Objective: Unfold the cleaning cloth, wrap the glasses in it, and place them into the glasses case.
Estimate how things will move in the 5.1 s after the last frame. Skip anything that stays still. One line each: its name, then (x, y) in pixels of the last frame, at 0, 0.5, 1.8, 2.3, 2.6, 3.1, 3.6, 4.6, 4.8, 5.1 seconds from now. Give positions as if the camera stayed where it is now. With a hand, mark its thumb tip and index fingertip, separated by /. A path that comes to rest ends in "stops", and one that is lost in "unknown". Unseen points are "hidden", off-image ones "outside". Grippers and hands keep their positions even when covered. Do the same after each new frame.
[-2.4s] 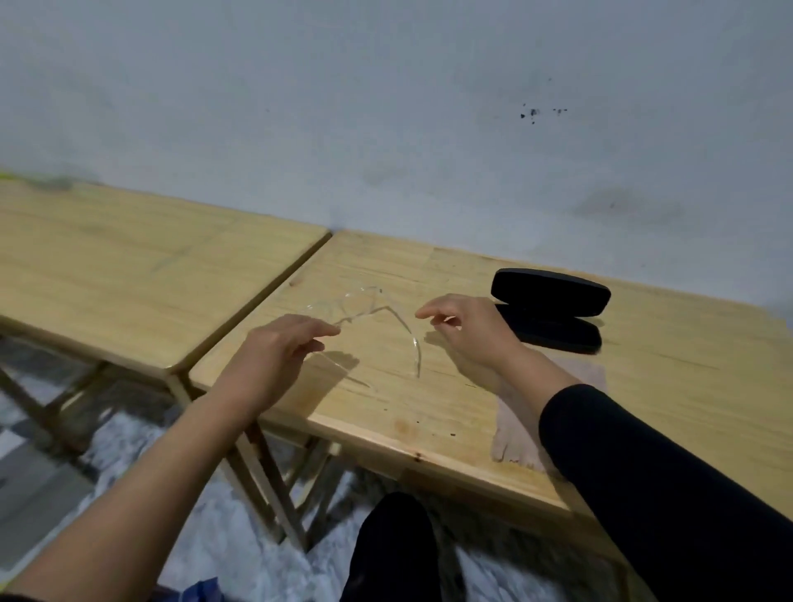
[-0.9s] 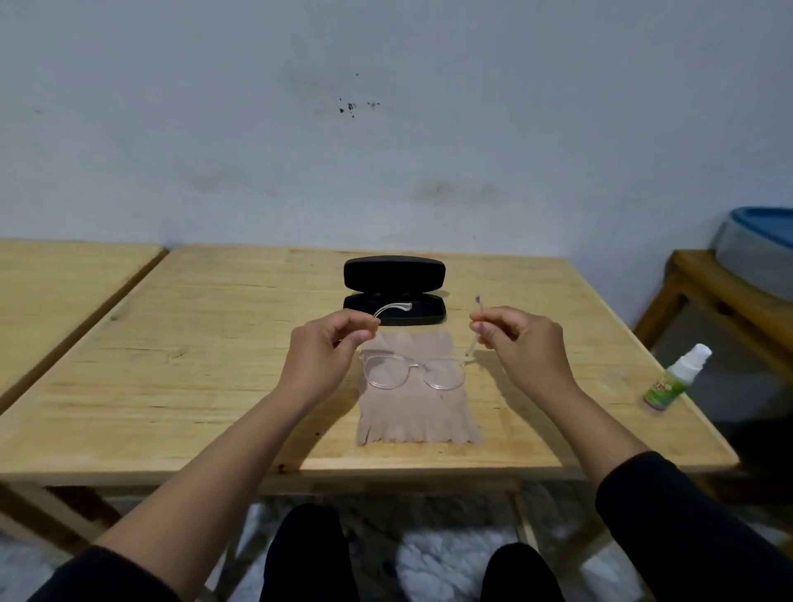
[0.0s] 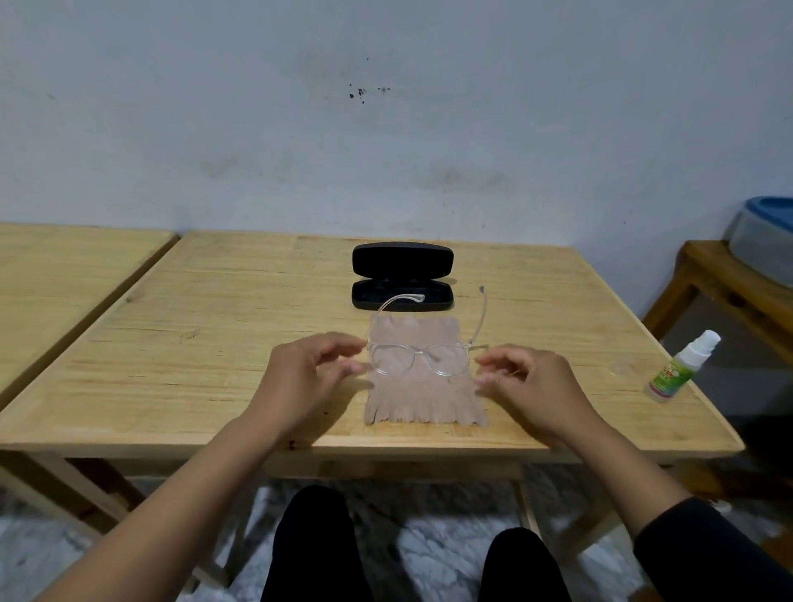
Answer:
clear-framed eyeglasses: (420, 356) (420, 356) (420, 356) (420, 356) (420, 356) (422, 349) (416, 348) (410, 291) (407, 268) (405, 276)
beige cleaning cloth: (421, 371) (418, 366) (421, 354) (419, 342) (420, 354) (418, 353) (417, 358) (409, 304) (405, 279) (403, 287)
left hand: (360, 365)/(365, 341) (377, 395)/(375, 391) (371, 312)/(368, 310) (369, 306)/(373, 315) (371, 305)/(388, 329) (367, 328)/(370, 322) (372, 326)/(377, 322) (376, 286)/(380, 280) (372, 264)/(375, 257) (371, 274)/(375, 268)
right hand: (476, 378)/(474, 357) (463, 386)/(462, 385) (455, 322)/(457, 313) (463, 313)/(457, 315) (467, 290)/(449, 335) (485, 336)/(476, 326) (451, 346)/(445, 338) (444, 290)/(438, 282) (438, 266)/(434, 258) (434, 274)/(429, 270)

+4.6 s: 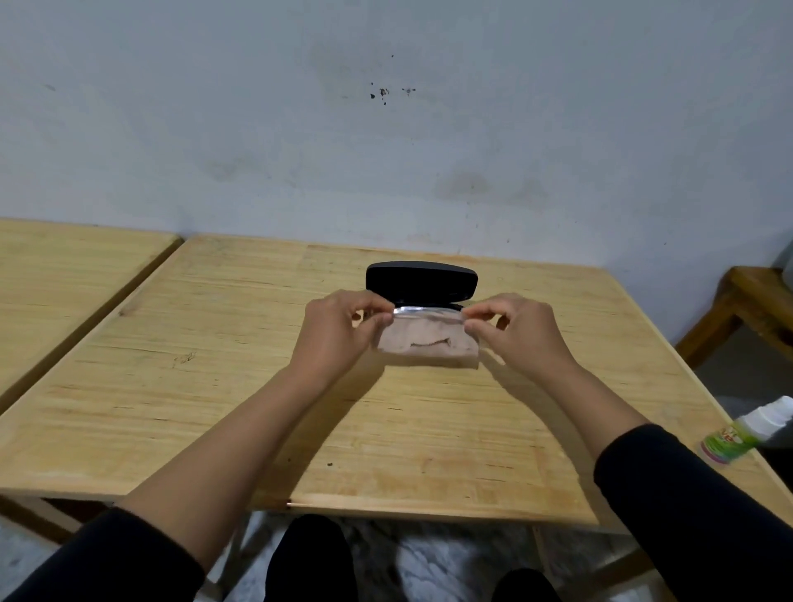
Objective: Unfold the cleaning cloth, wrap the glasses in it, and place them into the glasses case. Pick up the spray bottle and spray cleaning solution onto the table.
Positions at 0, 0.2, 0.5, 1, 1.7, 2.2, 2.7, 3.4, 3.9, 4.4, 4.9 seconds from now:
clear-framed eyeglasses: (428, 317) (424, 288) (421, 295) (418, 301) (417, 306) (417, 306) hidden hidden hidden hidden hidden
beige cleaning cloth: (428, 338) (423, 307) (420, 313) (418, 317) (417, 319) (417, 319) hidden hidden hidden hidden hidden
black glasses case: (421, 290) (421, 290) (421, 290) (421, 290) (420, 299) (419, 310) (419, 313) (404, 250) (405, 249) (407, 248) (412, 254)
left hand: (391, 315)/(395, 308) (387, 287)/(391, 280) (385, 297)/(390, 290) (385, 305)/(386, 293) (383, 329)/(362, 292) (380, 329)/(359, 285) (378, 327)/(363, 291) (369, 255)/(360, 233) (372, 253)/(362, 231) (381, 251)/(366, 233) (401, 229)/(385, 215)
right hand: (467, 322)/(460, 313) (461, 292)/(456, 282) (455, 298)/(449, 293) (452, 306)/(448, 295) (467, 269)/(466, 267) (471, 304)/(466, 292) (462, 325)/(469, 300) (440, 257)/(449, 239) (438, 260)/(448, 243) (433, 260)/(446, 241) (450, 246)/(466, 228)

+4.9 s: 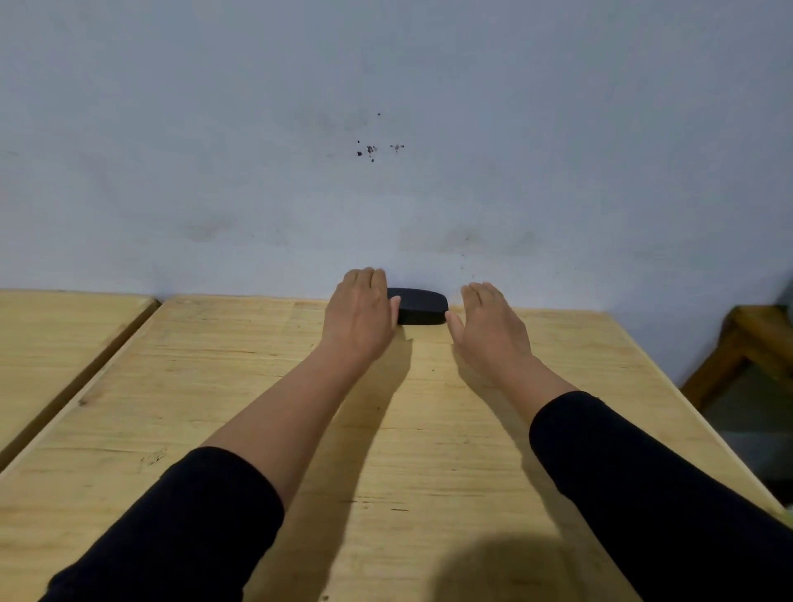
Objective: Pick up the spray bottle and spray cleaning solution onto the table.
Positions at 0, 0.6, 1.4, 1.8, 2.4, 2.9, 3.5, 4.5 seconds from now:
small spray bottle with green label: (775, 532) (775, 532) (775, 532) (783, 516) (780, 517) (781, 516) (784, 518) (616, 385)
small clear bottle cap: (704, 500) (704, 500) (704, 500) (703, 497) outside outside outside (635, 356)
left hand: (397, 292)/(378, 276) (615, 342)/(579, 302) (691, 528)/(653, 475) (728, 511)/(701, 460) outside outside (706, 505)/(685, 471) (482, 367)/(453, 337)
right hand: (450, 308)/(466, 286) (686, 365)/(716, 319) outside outside outside outside (791, 538)/outside (616, 391)/(643, 342)

